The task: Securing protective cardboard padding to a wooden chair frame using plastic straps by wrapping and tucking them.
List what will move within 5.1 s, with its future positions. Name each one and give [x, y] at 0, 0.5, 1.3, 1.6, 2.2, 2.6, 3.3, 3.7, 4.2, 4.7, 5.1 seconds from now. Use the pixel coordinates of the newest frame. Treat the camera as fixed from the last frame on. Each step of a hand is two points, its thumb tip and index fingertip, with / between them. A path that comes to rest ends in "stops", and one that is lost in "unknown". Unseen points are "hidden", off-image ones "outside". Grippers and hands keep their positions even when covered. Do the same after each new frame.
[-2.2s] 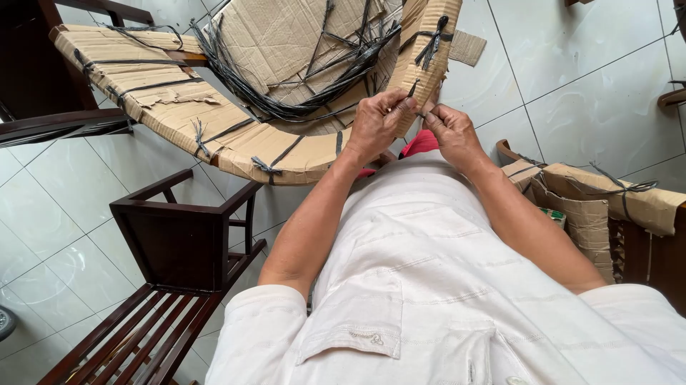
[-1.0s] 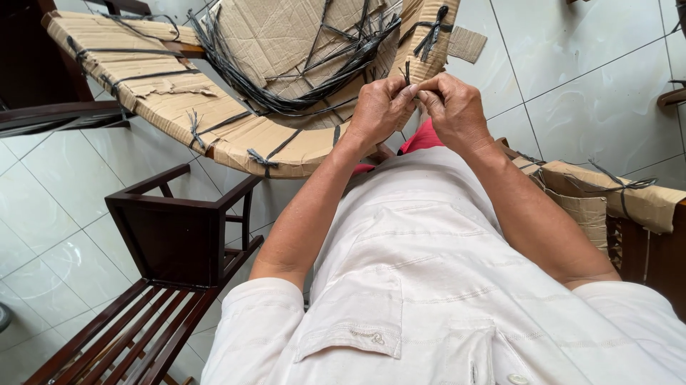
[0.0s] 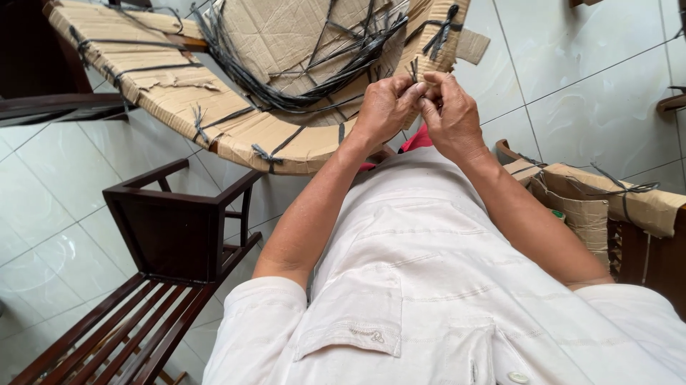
cardboard-wrapped wooden armchair: [297, 60] [297, 60] [297, 60] [297, 60] [297, 60] [297, 60] [289, 64] [298, 56] [293, 27] [273, 40] [253, 62]
short dark plastic strap: [416, 83] [424, 90] [418, 95] [419, 99] [417, 95] [415, 101] stops
left hand: [423, 85]/[423, 95] [420, 100]/[410, 69] [419, 101]/[415, 74] [417, 98]/[411, 91] [418, 100]/[412, 104] [402, 100]/[398, 101] [333, 146]/[316, 145] [325, 127]/[314, 137] [307, 117]/[304, 129] [299, 125]/[299, 135] [293, 132]/[297, 141]
right hand: [423, 100]/[425, 77] [426, 93]/[427, 96] [425, 101]/[421, 99] [424, 100]/[421, 103] [425, 98]/[422, 100] [429, 105]/[431, 104] [491, 122]/[488, 115] [457, 49]/[450, 42] [368, 3]/[365, 5] [368, 70]/[369, 73] [375, 74]/[374, 78]

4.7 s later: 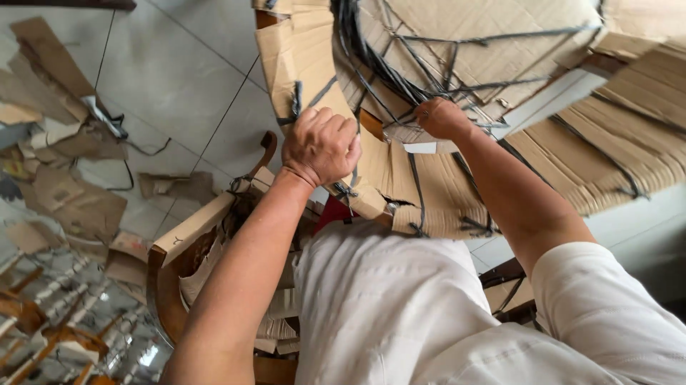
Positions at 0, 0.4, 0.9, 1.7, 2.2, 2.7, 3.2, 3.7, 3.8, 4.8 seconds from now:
cardboard-wrapped wooden armchair: [450, 86] [434, 82] [436, 83] [445, 69] [438, 60] stops
long dark plastic strap: hidden [416, 103] [415, 100] [450, 96] [469, 169] [408, 215] [398, 172] [333, 148] [329, 155] [386, 152]
left hand: [356, 135]/[345, 138] [346, 134]/[338, 140] [346, 136]/[340, 141] [355, 138]/[346, 139] [353, 142]/[347, 142] [415, 201]/[428, 199] [416, 196]/[417, 219] [297, 58]/[324, 88] [296, 55]/[322, 88] [376, 89]/[388, 113]
right hand: [419, 118]/[415, 116] [413, 112]/[409, 111] [419, 98]/[419, 87] [465, 113]/[459, 81] [490, 216]/[497, 165] [422, 265]/[421, 234] [412, 236]/[395, 233] [391, 271]/[374, 276] [391, 272]/[375, 279] [435, 269]/[422, 274]

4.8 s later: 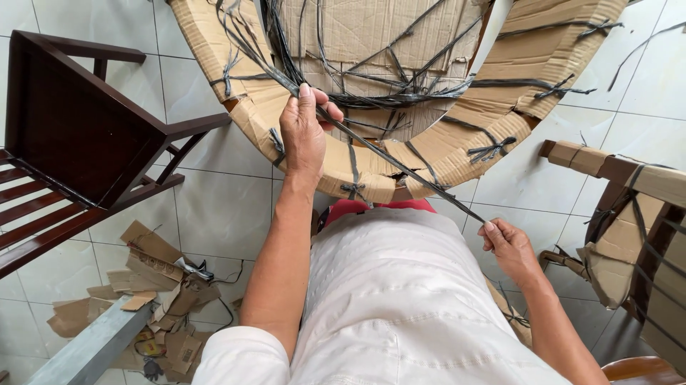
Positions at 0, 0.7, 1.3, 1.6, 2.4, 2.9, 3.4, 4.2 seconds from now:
long dark plastic strap: [359, 139] [411, 124] [443, 121] [495, 74] [511, 19] outside outside outside
left hand: [300, 88]/[323, 100] [425, 132]/[442, 153] [434, 105]/[453, 114] [446, 59]/[468, 59] [366, 60]/[374, 54] [408, 30]/[400, 38] outside outside
right hand: [489, 224]/[481, 235] [489, 191]/[500, 149] [521, 150]/[508, 161] [625, 98]/[618, 110] outside outside outside outside

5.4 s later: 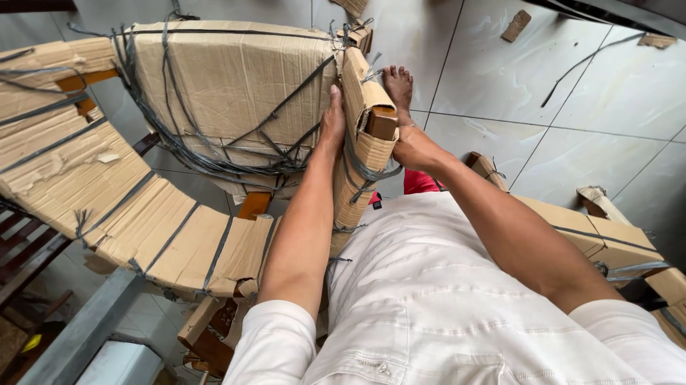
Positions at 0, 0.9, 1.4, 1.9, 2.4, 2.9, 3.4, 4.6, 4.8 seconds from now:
long dark plastic strap: [367, 171] [372, 139] [384, 163] [387, 165] [377, 156] [381, 140] [388, 144] [359, 138] [359, 137]
left hand: [339, 83]/[351, 103] [347, 162]/[351, 159] [335, 153]/[345, 147] [379, 150]/[385, 143] [387, 151]/[387, 158] [378, 144]/[377, 155] [377, 143]/[375, 150] [349, 105]/[355, 115] [345, 116]/[355, 122]
right hand: [380, 140]/[374, 133] [409, 130]/[419, 148] [425, 158]/[434, 167] [425, 181]/[433, 186] [379, 172]/[376, 150] [414, 134]/[409, 143] [438, 150]/[431, 145] [362, 164]/[363, 159] [361, 167]/[368, 163]

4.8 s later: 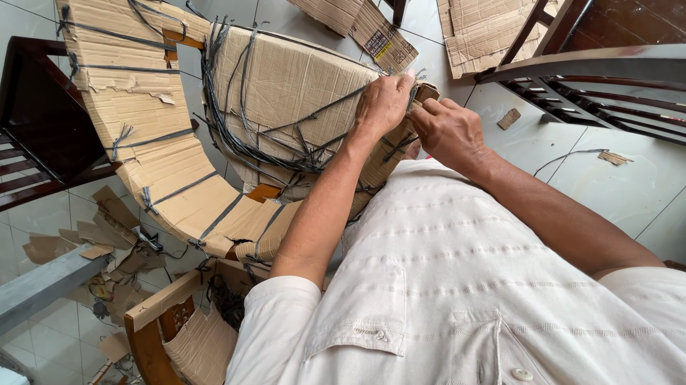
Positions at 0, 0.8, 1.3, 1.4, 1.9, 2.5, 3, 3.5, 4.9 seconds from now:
long dark plastic strap: [413, 98] [411, 120] [419, 118] [417, 119] [420, 110] [420, 113] [414, 109] [418, 109] [419, 119]
left hand: [409, 76]/[406, 98] [411, 129]/[410, 124] [418, 106]/[414, 108] [432, 129]/[418, 111] [431, 117]/[430, 130] [410, 107]/[416, 91] [409, 121]/[408, 118] [409, 98]/[421, 107] [393, 96]/[393, 115]
right hand: [411, 117]/[416, 117] [417, 114]/[416, 119] [426, 108]/[425, 116] [423, 109]/[422, 117] [426, 107]/[425, 118] [423, 108]/[423, 122] [425, 107]/[423, 117] [424, 107]/[421, 117] [457, 126]/[456, 138]

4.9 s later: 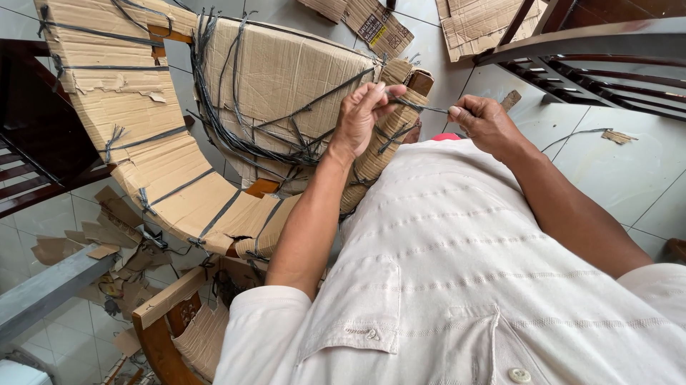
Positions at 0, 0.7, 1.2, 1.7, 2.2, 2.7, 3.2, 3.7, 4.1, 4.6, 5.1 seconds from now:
long dark plastic strap: [413, 105] [422, 90] [414, 83] [405, 83] [404, 82] [404, 83] [408, 80] [406, 84] [405, 87] [405, 86] [411, 95]
left hand: [385, 81]/[385, 102] [424, 99]/[415, 102] [421, 99]/[418, 99] [416, 84]/[413, 87] [406, 84]/[397, 68] [406, 98]/[394, 66] [402, 103]/[404, 72] [402, 96]/[401, 97] [410, 103]/[405, 96] [404, 98]/[403, 98] [392, 104]/[395, 110]
right hand: [453, 110]/[452, 122] [432, 81]/[441, 96] [424, 91]/[410, 84] [424, 92]/[423, 93] [417, 92]/[421, 95] [416, 93]/[408, 90] [411, 99]/[412, 96] [415, 96]/[414, 95] [414, 91]/[413, 95] [414, 91]/[412, 93] [435, 81]/[442, 87]

